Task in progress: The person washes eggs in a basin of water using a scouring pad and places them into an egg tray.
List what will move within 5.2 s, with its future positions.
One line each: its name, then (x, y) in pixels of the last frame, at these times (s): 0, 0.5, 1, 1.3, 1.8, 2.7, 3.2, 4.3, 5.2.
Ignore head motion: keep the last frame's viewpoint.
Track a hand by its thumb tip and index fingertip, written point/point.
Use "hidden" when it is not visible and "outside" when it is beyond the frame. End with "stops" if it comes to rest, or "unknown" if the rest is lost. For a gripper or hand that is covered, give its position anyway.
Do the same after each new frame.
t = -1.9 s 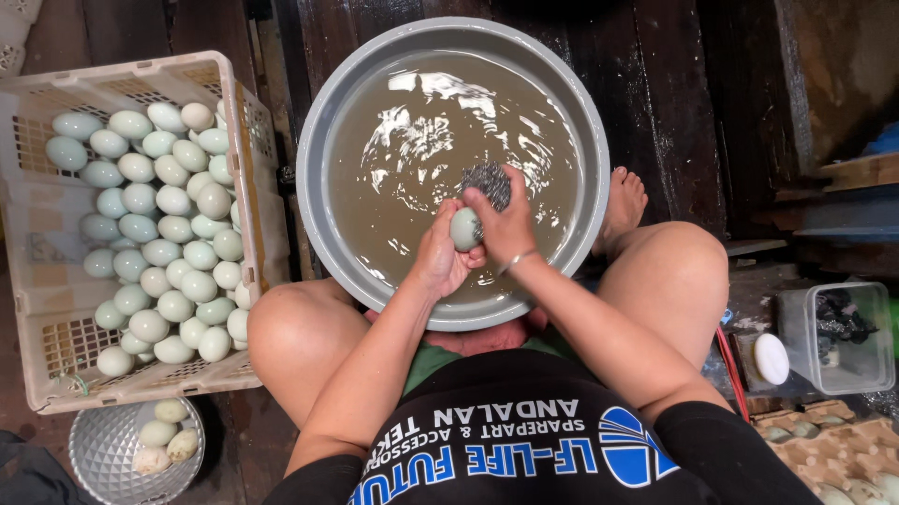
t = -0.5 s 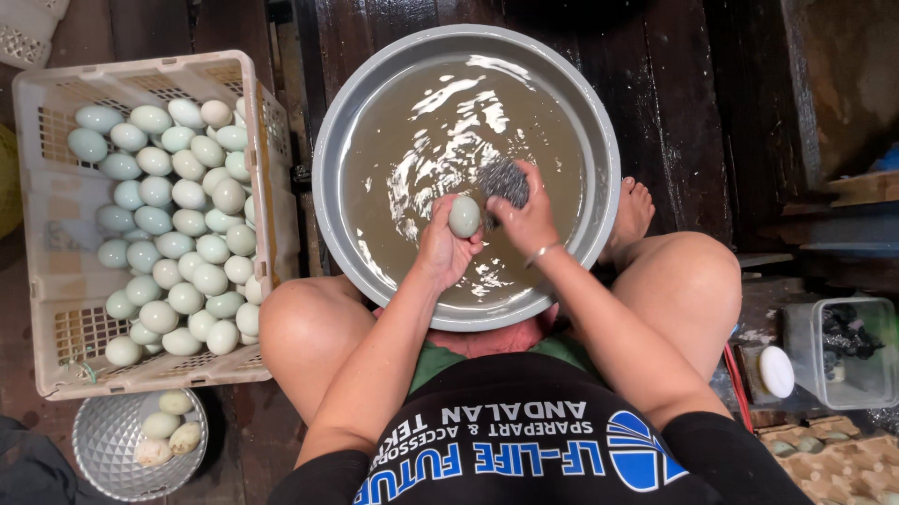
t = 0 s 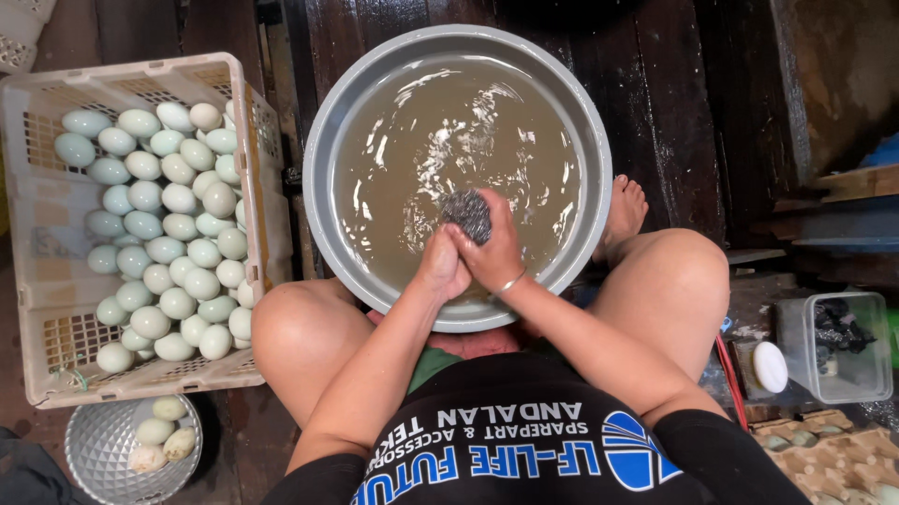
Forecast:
steel wool scouring pad: (466, 215) (490, 184) (474, 208) (470, 213) (483, 193) (497, 186) (470, 213) (502, 184) (486, 190)
right hand: (451, 222)/(479, 185) (471, 194)/(502, 167) (457, 213)/(493, 175) (456, 214)/(495, 180) (463, 202)/(498, 175) (470, 194)/(503, 172) (453, 218)/(490, 181) (482, 192)/(516, 167) (464, 202)/(497, 173)

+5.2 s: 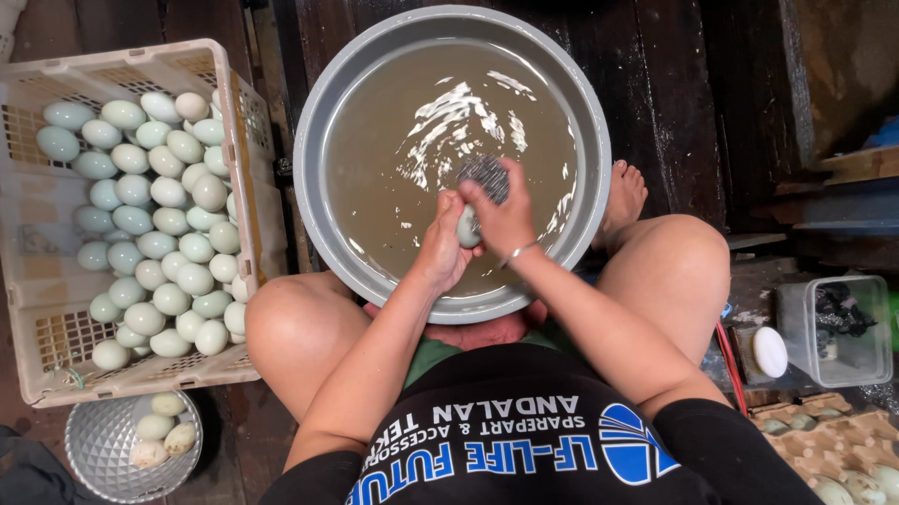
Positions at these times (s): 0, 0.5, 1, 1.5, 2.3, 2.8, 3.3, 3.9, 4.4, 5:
steel wool scouring pad: (483, 178) (469, 195) (490, 175) (488, 173) (485, 184) (491, 200) (486, 203) (482, 207) (479, 212) (470, 212)
pale blue-green egg: (468, 226) (465, 226) (461, 225) (446, 208) (469, 224) (330, 162) (158, 86) (112, 135) stops
left hand: (454, 198)/(451, 195) (451, 202)/(459, 198) (455, 196)/(467, 204) (430, 184)/(451, 193) (465, 188)/(481, 195) (472, 229)/(466, 215) (201, 95)/(158, 64) (135, 134)/(91, 127) (417, 215)/(421, 206) (464, 281)/(458, 274)
right hand: (461, 191)/(495, 161) (457, 195)/(495, 161) (474, 177)/(510, 153) (468, 187)/(493, 154) (467, 193)/(499, 162) (494, 220)/(501, 191) (480, 219)/(491, 189) (483, 230)/(495, 194) (477, 233)/(480, 200) (480, 235)/(484, 213)

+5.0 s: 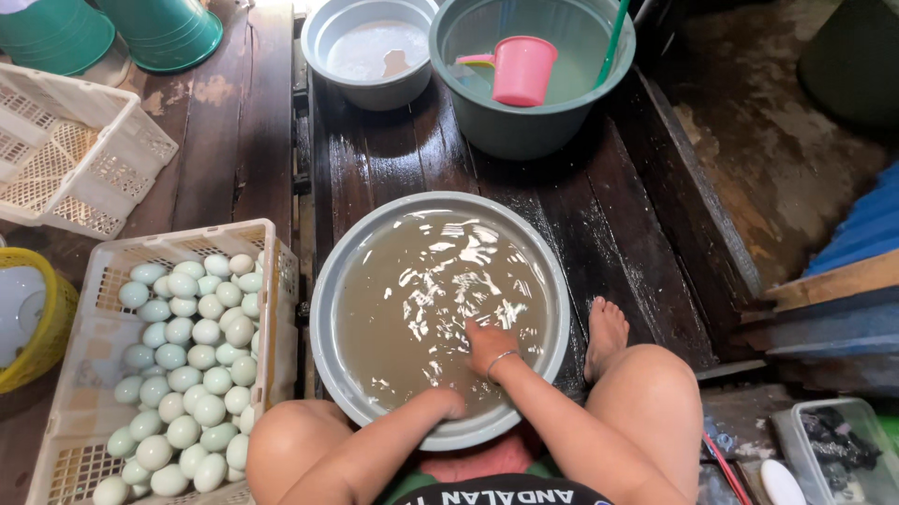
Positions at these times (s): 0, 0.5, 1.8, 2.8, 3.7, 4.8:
steel wool scouring pad: (457, 337) (448, 336) (443, 341) (457, 324) (454, 325) (466, 306)
left hand: (458, 407)/(454, 401) (428, 317)/(442, 318) (425, 322)/(447, 329) (442, 330)/(454, 333) (438, 332)/(452, 338) (435, 321)/(447, 325)
right hand: (468, 359)/(471, 338) (446, 334)/(460, 314) (438, 337)/(464, 309) (443, 332)/(469, 307) (439, 332)/(465, 305) (447, 314)/(470, 294)

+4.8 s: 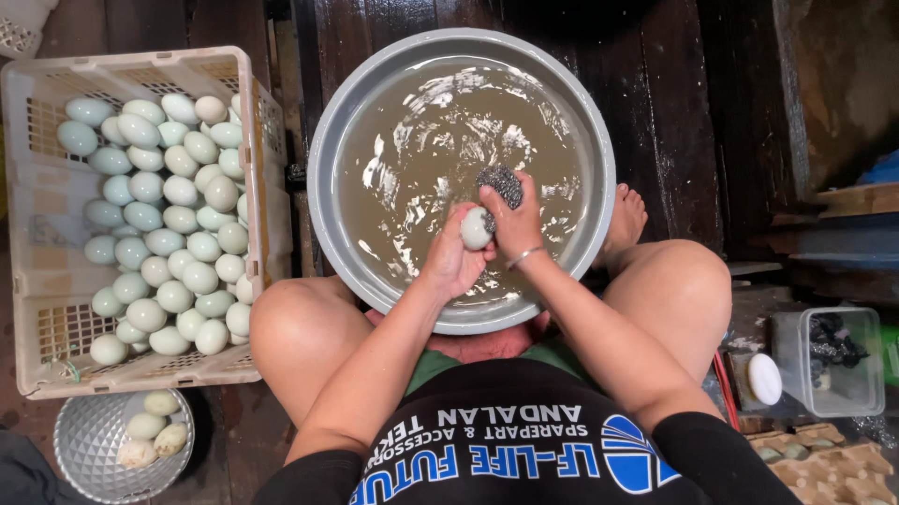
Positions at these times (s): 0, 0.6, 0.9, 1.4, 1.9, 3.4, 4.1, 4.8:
steel wool scouring pad: (500, 188) (504, 189) (506, 189) (479, 217) (500, 191) (503, 192) (484, 213) (477, 219)
right hand: (478, 197)/(505, 174) (481, 194)/(511, 174) (479, 194)/(514, 174) (466, 216)/(504, 184) (475, 198)/(513, 173) (479, 200)/(508, 178) (469, 212)/(509, 185) (458, 223)/(493, 188)

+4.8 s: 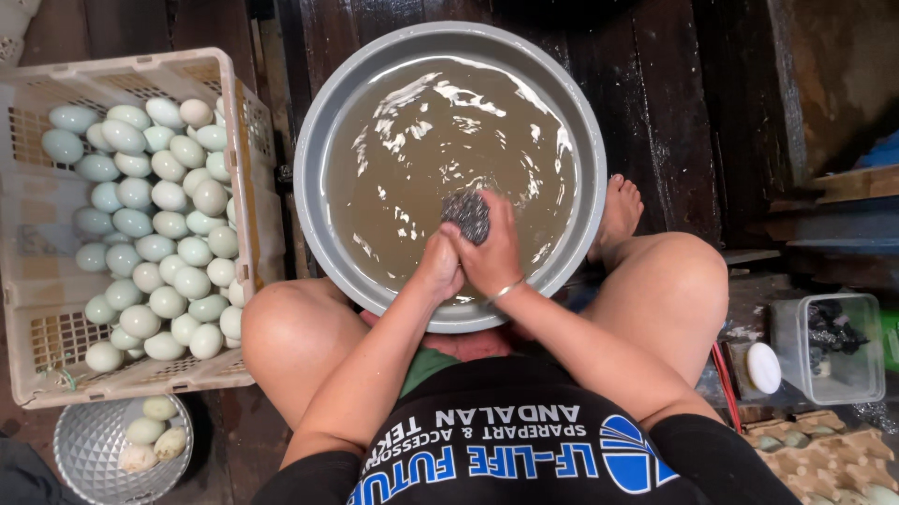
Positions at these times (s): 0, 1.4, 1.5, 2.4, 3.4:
steel wool scouring pad: (466, 216) (468, 207) (475, 198) (466, 216) (475, 198)
right hand: (447, 222)/(481, 184) (457, 204)/(496, 172) (455, 207)/(491, 174) (449, 219)/(485, 183) (453, 210)/(490, 175)

